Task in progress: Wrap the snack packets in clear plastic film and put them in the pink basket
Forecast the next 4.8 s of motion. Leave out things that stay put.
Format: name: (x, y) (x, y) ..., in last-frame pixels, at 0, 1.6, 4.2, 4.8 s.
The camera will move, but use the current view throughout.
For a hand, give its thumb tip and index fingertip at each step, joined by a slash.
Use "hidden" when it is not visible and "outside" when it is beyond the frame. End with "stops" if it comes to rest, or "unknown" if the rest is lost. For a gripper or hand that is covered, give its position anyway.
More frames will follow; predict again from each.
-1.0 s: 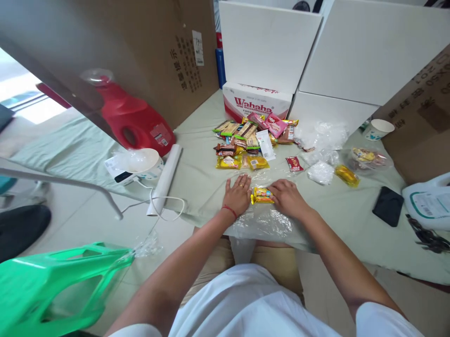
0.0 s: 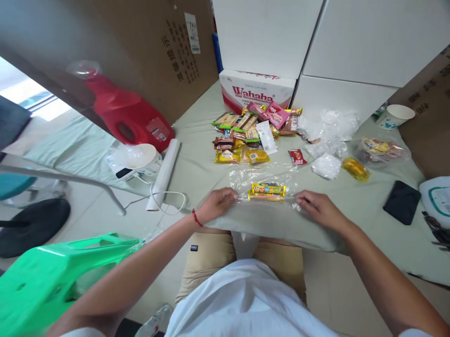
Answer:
long yellow snack packet: (268, 192) (263, 193) (392, 142) (392, 142)
clear plastic film sheet: (266, 187) (267, 193) (391, 143) (391, 143)
clear plastic film sheet: (326, 166) (326, 166) (326, 166) (311, 165)
left hand: (237, 197)/(237, 201) (237, 175)/(234, 179) (234, 202)/(234, 196) (236, 198)/(234, 196)
right hand: (297, 200)/(296, 204) (275, 202)/(261, 199) (399, 121)/(388, 126) (309, 172)/(312, 177)

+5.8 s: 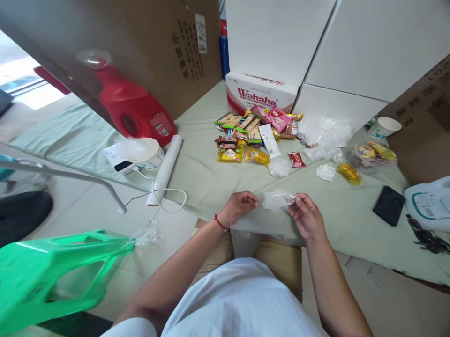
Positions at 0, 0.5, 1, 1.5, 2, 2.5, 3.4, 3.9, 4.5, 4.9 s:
clear plastic film sheet: (276, 200) (275, 207) (281, 213) (282, 213) (277, 213) (271, 209) (274, 210) (264, 201) (264, 205) (263, 205)
left hand: (261, 200)/(255, 201) (275, 205)/(268, 208) (265, 200)/(263, 202) (273, 205)/(270, 208) (250, 192)/(245, 196) (242, 195)/(234, 191) (260, 194)/(254, 205) (240, 183)/(232, 193) (258, 190)/(252, 193) (256, 187)/(259, 192)
right hand: (295, 197)/(295, 200) (298, 199)/(297, 203) (300, 194)/(301, 197) (298, 201)/(296, 200) (315, 208)/(313, 208) (312, 209)/(312, 211) (345, 193)/(328, 192) (292, 203)/(293, 205) (277, 232)/(275, 230) (285, 202)/(285, 191)

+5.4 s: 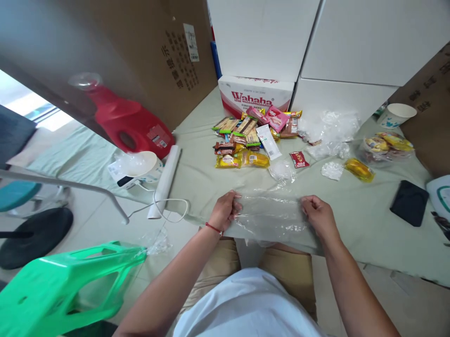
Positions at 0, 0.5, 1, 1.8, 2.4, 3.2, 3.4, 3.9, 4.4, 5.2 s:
clear plastic film sheet: (271, 216) (276, 220) (292, 210) (280, 208) (293, 215) (299, 221) (291, 217) (286, 212) (270, 199) (273, 209)
left hand: (233, 188)/(240, 198) (244, 206)/(252, 207) (255, 187)/(259, 178) (254, 188)/(259, 179) (257, 200)/(280, 195) (278, 197)/(290, 195) (267, 197)/(264, 202) (257, 196)/(256, 201) (218, 177)/(226, 172) (254, 192)/(255, 179)
right hand: (301, 198)/(301, 205) (302, 206)/(302, 212) (344, 199)/(344, 201) (291, 255)/(283, 254) (287, 171)/(283, 153) (301, 194)/(301, 185) (291, 189)/(295, 192) (283, 181)/(287, 184) (293, 168)/(299, 171) (291, 210)/(286, 195)

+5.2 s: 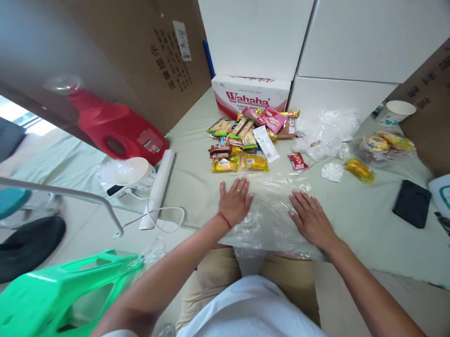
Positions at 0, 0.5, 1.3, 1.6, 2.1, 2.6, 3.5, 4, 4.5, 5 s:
clear plastic film sheet: (273, 215) (270, 217) (270, 217) (270, 217) (270, 217) (269, 215) (272, 193) (275, 194) (274, 203) (272, 201)
white snack packet: (266, 143) (265, 143) (284, 154) (267, 205) (265, 203) (273, 205) (273, 205) (275, 203) (272, 204) (269, 202)
left hand: (253, 196)/(254, 182) (250, 193)/(251, 179) (250, 193)/(251, 179) (247, 191)/(252, 179) (247, 192)/(251, 180) (236, 196)/(238, 182) (238, 187)/(236, 182) (263, 216)/(273, 206) (256, 215)/(268, 209) (253, 188)/(255, 164)
right hand: (292, 215)/(286, 199) (266, 156)/(276, 148) (281, 171)/(286, 153) (277, 215)/(269, 196) (271, 213)/(266, 197) (307, 243)/(302, 233) (305, 187)/(305, 188) (274, 179)/(276, 179) (284, 212)/(277, 219) (285, 216)/(283, 222)

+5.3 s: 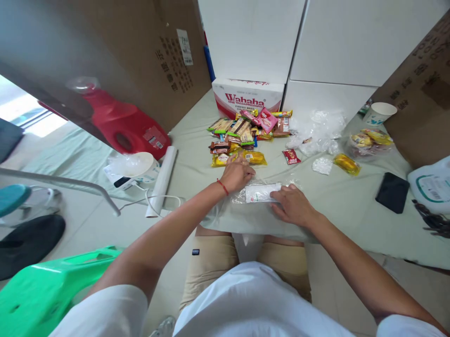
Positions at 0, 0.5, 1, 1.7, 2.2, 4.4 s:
clear plastic film sheet: (264, 192) (257, 193) (259, 193) (254, 194) (272, 195) (367, 133)
white snack packet: (263, 193) (257, 193) (257, 193) (255, 194) (261, 196) (367, 133)
left hand: (252, 175)/(255, 176) (253, 193)/(257, 193) (246, 209)/(254, 202) (236, 189)/(231, 180) (252, 190)/(257, 192) (230, 201)/(233, 199)
right hand: (271, 203)/(272, 201) (263, 196)/(259, 190) (277, 193)/(265, 183) (276, 196)/(265, 192) (264, 201)/(255, 200) (379, 123)/(378, 130)

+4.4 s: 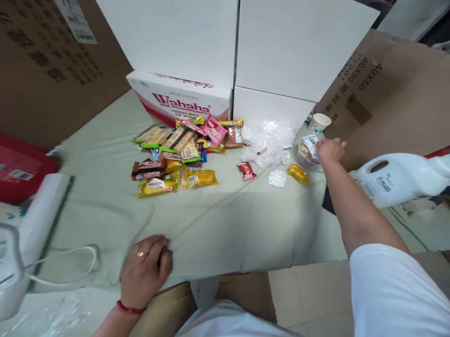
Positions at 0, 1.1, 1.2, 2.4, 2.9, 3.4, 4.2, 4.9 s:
clear plastic film sheet: (277, 178) (247, 206) (219, 226) (218, 245) (221, 253) (234, 247) (230, 234) (224, 227)
left hand: (167, 248)/(172, 245) (188, 248)/(190, 240) (213, 243)/(212, 234) (205, 246)/(201, 262) (217, 255)/(210, 242) (213, 257)/(210, 254) (191, 234)/(185, 221) (194, 218)/(185, 211)
right hand: (321, 137)/(321, 142) (246, 205)/(249, 207) (222, 224)/(227, 229) (241, 241)/(244, 223) (230, 244)/(232, 242) (245, 244)/(241, 245) (263, 243)/(264, 242) (222, 242)/(220, 243)

